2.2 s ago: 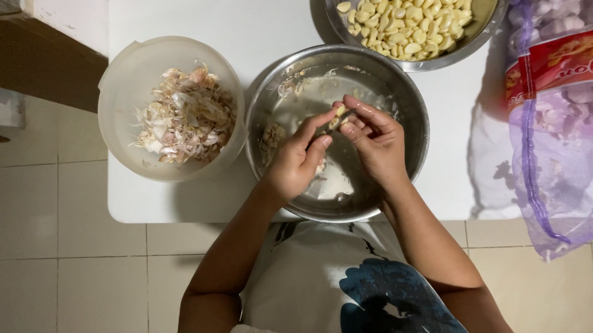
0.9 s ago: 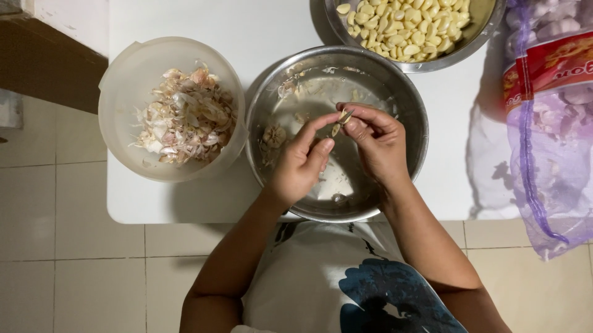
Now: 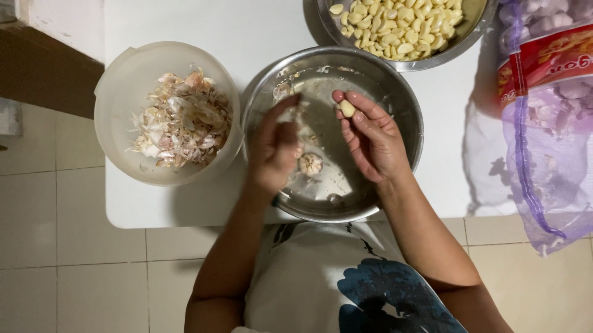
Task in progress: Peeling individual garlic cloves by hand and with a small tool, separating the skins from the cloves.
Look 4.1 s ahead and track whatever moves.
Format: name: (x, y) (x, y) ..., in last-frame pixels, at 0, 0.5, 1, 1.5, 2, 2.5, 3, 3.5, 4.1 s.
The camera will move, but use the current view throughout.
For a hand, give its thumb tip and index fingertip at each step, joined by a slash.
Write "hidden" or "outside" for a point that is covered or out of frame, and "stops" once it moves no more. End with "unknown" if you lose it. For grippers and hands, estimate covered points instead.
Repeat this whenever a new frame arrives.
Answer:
small knife with green handle: (240, 149) (158, 113) (209, 115) (257, 118) (302, 120) (295, 117) (289, 126) (303, 108) hidden
garlic bulb: (304, 137) (304, 137) (298, 128) (310, 115) (325, 101) (330, 96) hidden hidden hidden
garlic clove cluster: hidden hidden hidden hidden hidden (310, 93) (307, 97) (330, 101) (337, 108)
left hand: (288, 120)/(294, 91) (154, 122)/(155, 109) (154, 131)/(156, 107) (330, 122)/(316, 101) (331, 96)/(330, 96) (298, 79)/(314, 82) (301, 88)/(307, 87) (326, 111)/(323, 92) (312, 103)/(325, 94)
right hand: (355, 116)/(349, 95) (370, 43)/(378, 15) (315, 138)/(307, 126) (318, 125)/(324, 92) (327, 111)/(329, 86) (343, 104)/(340, 79) (344, 129)/(341, 111) (334, 104)/(335, 86) (344, 97)/(340, 94)

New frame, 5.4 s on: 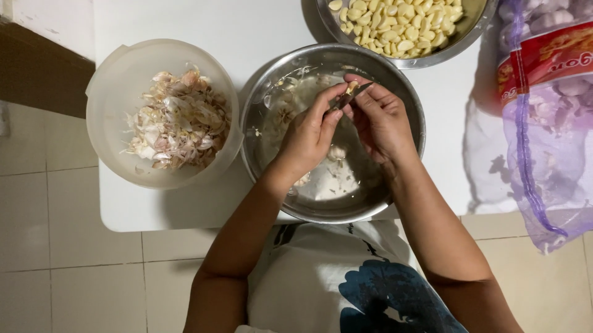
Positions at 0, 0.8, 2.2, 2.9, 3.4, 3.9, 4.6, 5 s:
small knife with green handle: (329, 111) (319, 109) (295, 126) (304, 126) (306, 123) (303, 122) (319, 127) (323, 127)
garlic clove cluster: (352, 89) (340, 96) (344, 101) (336, 103) (337, 105) (337, 104) (357, 97) (360, 100)
left hand: (337, 114)/(346, 86) (330, 103)/(331, 89) (300, 89)/(300, 77) (332, 106)/(327, 96) (332, 107)/(329, 97) (330, 105)/(328, 93) (334, 115)/(345, 86) (337, 113)/(349, 88)
right hand: (357, 90)/(350, 81) (343, 97)/(342, 85) (346, 110)/(346, 86) (335, 109)/(340, 91) (334, 111)/(339, 95) (340, 108)/(341, 96) (351, 100)/(357, 86) (352, 101)/(359, 91)

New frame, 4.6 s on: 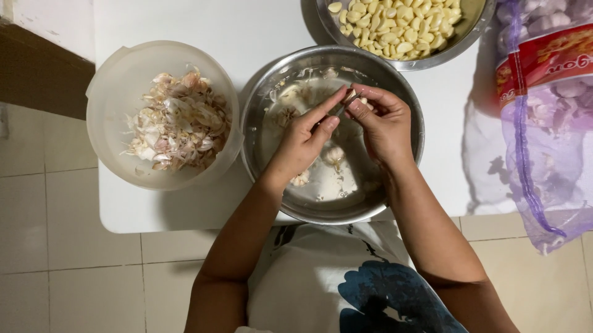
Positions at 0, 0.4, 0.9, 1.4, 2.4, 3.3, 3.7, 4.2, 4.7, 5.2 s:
small knife with green handle: (320, 128) (323, 127) (324, 128) (311, 150) (309, 150) (303, 134) (303, 137) (307, 138) (315, 139) (311, 142)
left hand: (335, 116)/(345, 87) (337, 114)/(349, 89) (336, 115)/(350, 92) (328, 115)/(338, 94) (326, 113)/(335, 92) (309, 101)/(309, 76) (310, 101)/(312, 80) (316, 104)/(321, 77) (329, 112)/(334, 84) (322, 107)/(330, 83)
right hand: (352, 101)/(357, 86) (352, 102)/(359, 92) (351, 101)/(359, 93) (350, 100)/(358, 84) (350, 98)/(353, 83) (374, 56)/(369, 49) (364, 111)/(365, 110) (350, 83)/(347, 71) (343, 89)/(347, 77) (349, 88)/(348, 78)

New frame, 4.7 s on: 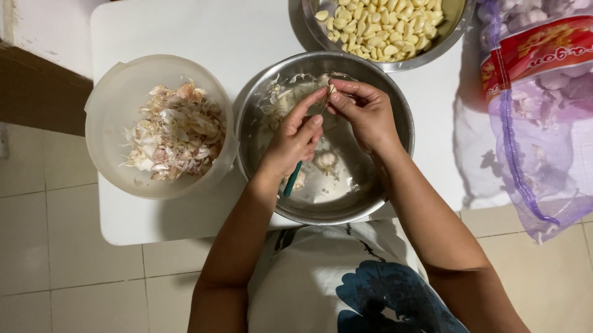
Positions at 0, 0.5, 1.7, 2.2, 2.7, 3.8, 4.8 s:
small knife with green handle: (307, 143) (303, 146) (302, 150) (303, 147) (300, 148) (295, 131) (288, 134)
left hand: (319, 116)/(322, 89) (311, 111)/(318, 89) (313, 115)/(320, 93) (315, 115)/(321, 88) (306, 111)/(311, 85) (292, 103)/(289, 78) (287, 95)/(285, 71)
right hand: (330, 93)/(334, 82) (336, 93)/(335, 83) (345, 89)/(337, 79) (346, 91)/(340, 83) (347, 92)/(339, 77) (403, 3)/(402, 7) (330, 87)/(330, 79)

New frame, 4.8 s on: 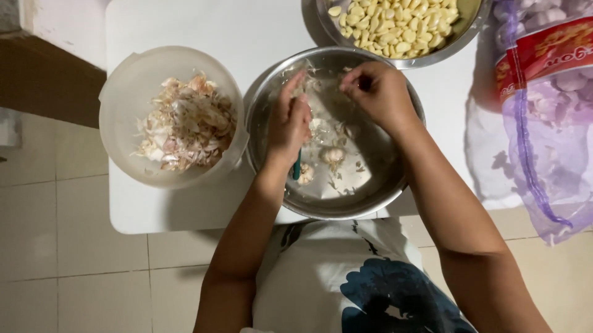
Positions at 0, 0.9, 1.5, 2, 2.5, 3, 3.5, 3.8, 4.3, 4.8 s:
small knife with green handle: (299, 134) (292, 127) (308, 138) (309, 136) (308, 142) (309, 140) (297, 136) (289, 133) (172, 107) hidden
left hand: (300, 95)/(298, 71) (289, 96)/(281, 70) (317, 111)/(324, 87) (328, 118)/(335, 94) (329, 127)/(339, 103) (325, 116)/(337, 96) (303, 110)/(307, 86) (285, 107)/(283, 82) (169, 105)/(163, 74) (162, 129)/(142, 94)
right hand: (343, 88)/(343, 80) (315, 141)/(308, 149) (347, 91)/(343, 80) (350, 85)/(345, 77) (351, 89)/(346, 76) (351, 90)/(345, 77) (350, 97)/(345, 81) (404, 23)/(410, 38) (370, 106)/(353, 104) (339, 142)/(338, 132)

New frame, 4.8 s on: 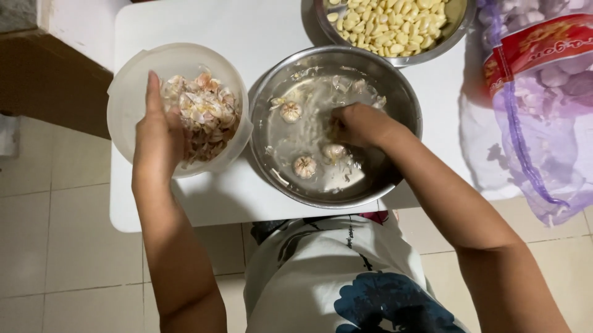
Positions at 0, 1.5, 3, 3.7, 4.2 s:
small knife with green handle: hidden (311, 106) (307, 120) (317, 101) (320, 100)
garlic clove: hidden (328, 103) (327, 101) (338, 92) (344, 84)
left hand: (168, 113)/(151, 79) (330, 108)/(325, 98) (323, 107)/(325, 95) (319, 90)/(324, 75) (331, 98)/(339, 76)
right hand: (337, 135)/(335, 127) (328, 111)/(329, 100) (320, 110)/(325, 87) (342, 89)/(337, 82) (345, 83)/(342, 78)

